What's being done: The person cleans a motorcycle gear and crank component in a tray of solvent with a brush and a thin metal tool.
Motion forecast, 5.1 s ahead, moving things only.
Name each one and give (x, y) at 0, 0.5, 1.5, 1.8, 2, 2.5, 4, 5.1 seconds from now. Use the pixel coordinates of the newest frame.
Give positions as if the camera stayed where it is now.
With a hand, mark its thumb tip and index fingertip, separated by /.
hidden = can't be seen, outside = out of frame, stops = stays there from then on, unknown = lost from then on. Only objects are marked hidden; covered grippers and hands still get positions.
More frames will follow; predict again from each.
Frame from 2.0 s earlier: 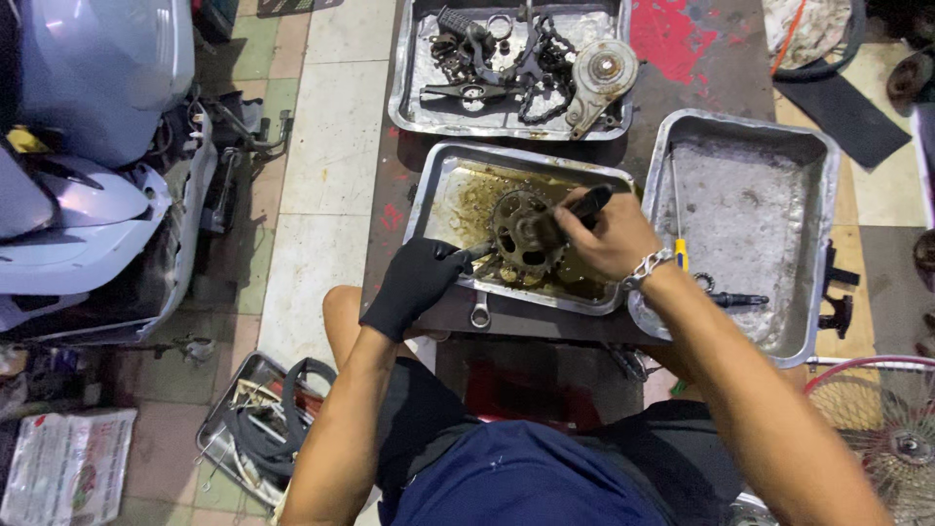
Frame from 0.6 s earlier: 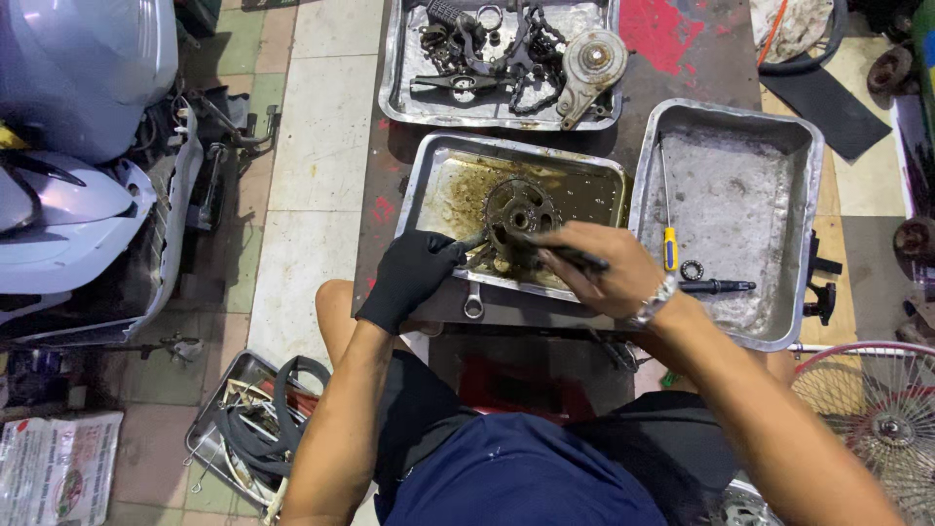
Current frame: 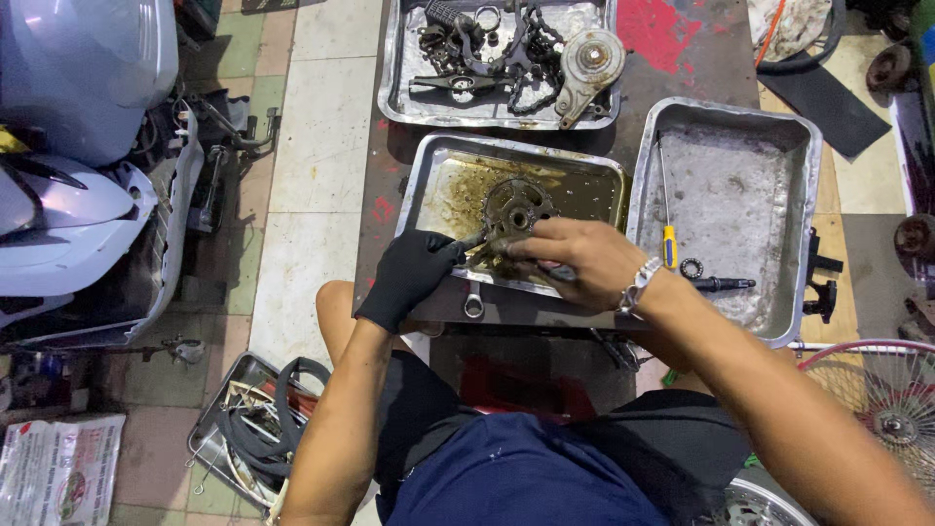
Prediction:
paintbrush with black and red handle: (535, 256) (602, 200) (581, 215) (559, 196) (579, 209) (560, 220) (567, 207) (589, 232)
right hand: (545, 272)/(518, 248) (592, 197)/(594, 186) (567, 205)/(565, 209) (545, 191)/(546, 194) (559, 201)/(561, 207) (550, 210)/(551, 217) (557, 213)/(555, 200) (618, 250)/(591, 216)

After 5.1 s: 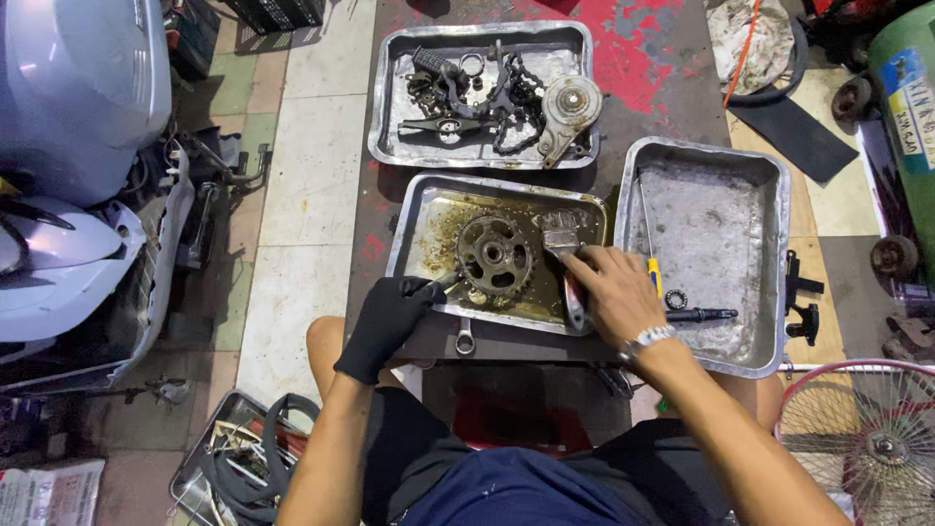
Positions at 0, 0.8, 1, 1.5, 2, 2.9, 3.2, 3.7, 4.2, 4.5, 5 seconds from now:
toothed sprocket with crank arm: (492, 254) (478, 274) stops
paintbrush with black and red handle: (567, 263) (552, 278) stops
yellow-handled screwdriver: (649, 241) (664, 268) (606, 350) (532, 355) (535, 337) (546, 271) (541, 254) (521, 297) (555, 330) (525, 353) (533, 366)
left hand: (433, 288)/(437, 295) (435, 320)/(425, 333) (441, 325)/(428, 336) (440, 326)/(430, 335) (442, 326)/(428, 335) (437, 324)/(429, 339) (434, 323)/(432, 336) (435, 320)/(428, 336) (437, 321)/(427, 337) (439, 321)/(431, 334) (440, 325)/(437, 336)
right hand: (595, 279)/(568, 248) (671, 297)/(685, 293) (609, 362)/(613, 340) (535, 391)/(538, 352) (542, 369)/(540, 336) (580, 297)/(553, 270) (575, 274)/(546, 252) (537, 320)/(507, 288) (596, 356)/(544, 318) (546, 385)/(528, 342) (546, 394)/(539, 362)

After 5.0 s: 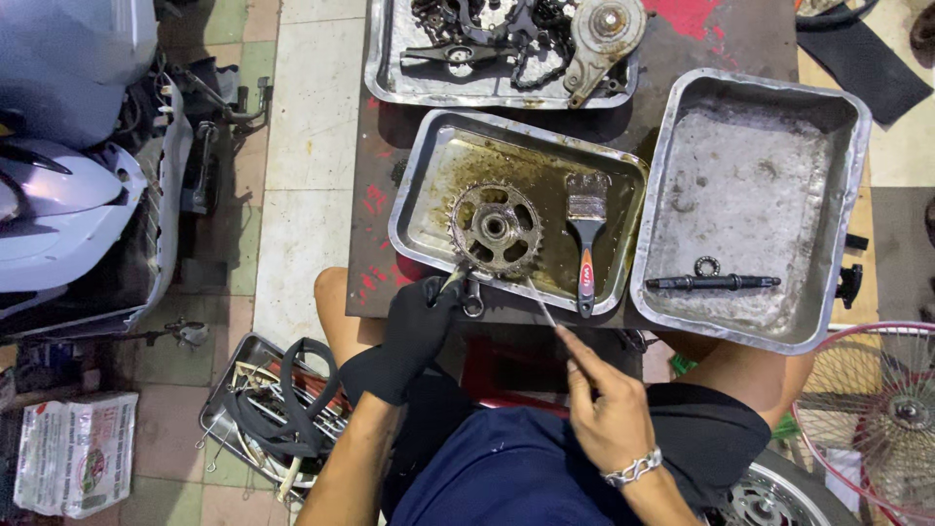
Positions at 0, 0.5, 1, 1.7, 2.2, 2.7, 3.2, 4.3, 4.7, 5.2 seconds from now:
toothed sprocket with crank arm: (494, 228) (493, 224) (489, 223) (497, 223) (499, 222) (513, 226) (508, 233) stops
yellow-handled screwdriver: (560, 333) (558, 320) (555, 310) (523, 322) (503, 311) (514, 324) (537, 327) stops
left hand: (457, 283)/(453, 294) (463, 291)/(468, 306) (462, 291)/(473, 311) (480, 292)/(489, 310) (488, 292)/(490, 305) (484, 293)/(485, 303) (456, 275)/(446, 292) stops
right hand: (571, 363)/(566, 328) (562, 354)/(558, 313) (558, 350)/(553, 307) (532, 363)/(528, 316) (517, 357)/(509, 312) (528, 361)/(520, 322) (551, 359)/(542, 325) (549, 344)/(540, 312) stops

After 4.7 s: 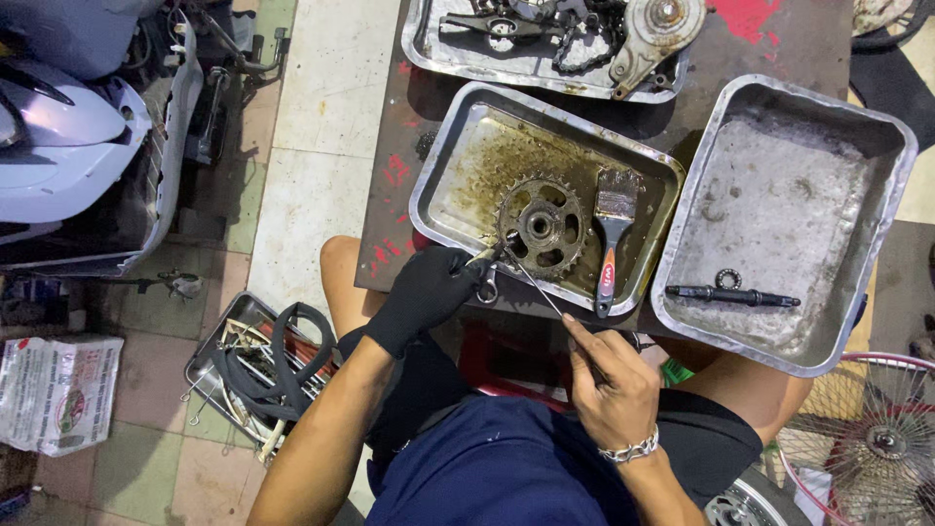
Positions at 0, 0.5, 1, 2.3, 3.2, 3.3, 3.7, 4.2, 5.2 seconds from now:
yellow-handled screwdriver: (562, 317) (564, 319) (566, 318) (593, 283) (584, 282) (588, 281) (592, 273) (582, 247) (543, 250)
right hand: (573, 344)/(568, 315) (574, 345)/(569, 314) (577, 348)/(574, 318) (601, 313)/(601, 286) (589, 307)/(589, 280) (591, 307)/(591, 279) (591, 298)/(592, 267) (583, 269)/(584, 242) (551, 273)/(551, 247)

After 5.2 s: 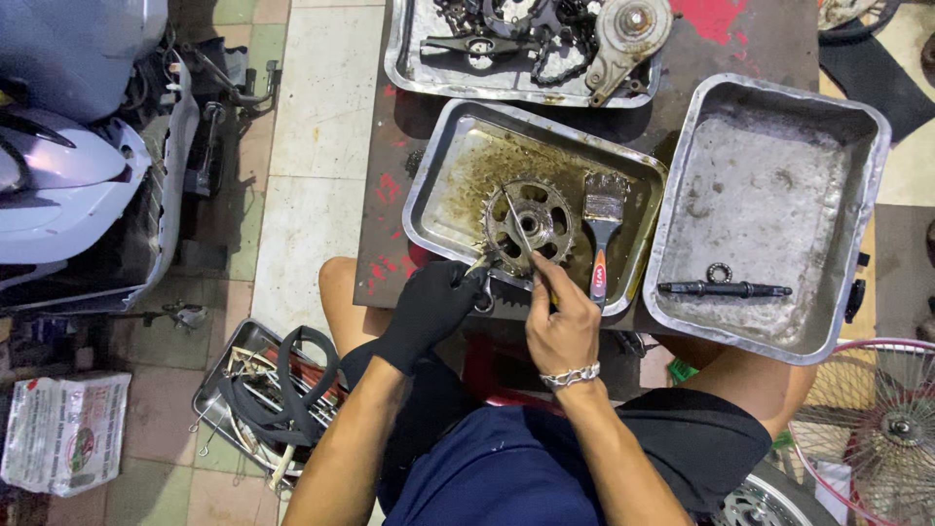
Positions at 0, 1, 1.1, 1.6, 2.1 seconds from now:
yellow-handled screwdriver: (532, 254) (590, 325) (586, 334) (580, 344) (573, 343)
right hand: (541, 276)/(540, 251) (593, 355)/(594, 328) (592, 360)/(593, 333) (586, 368)/(587, 342) (582, 373)/(582, 348)

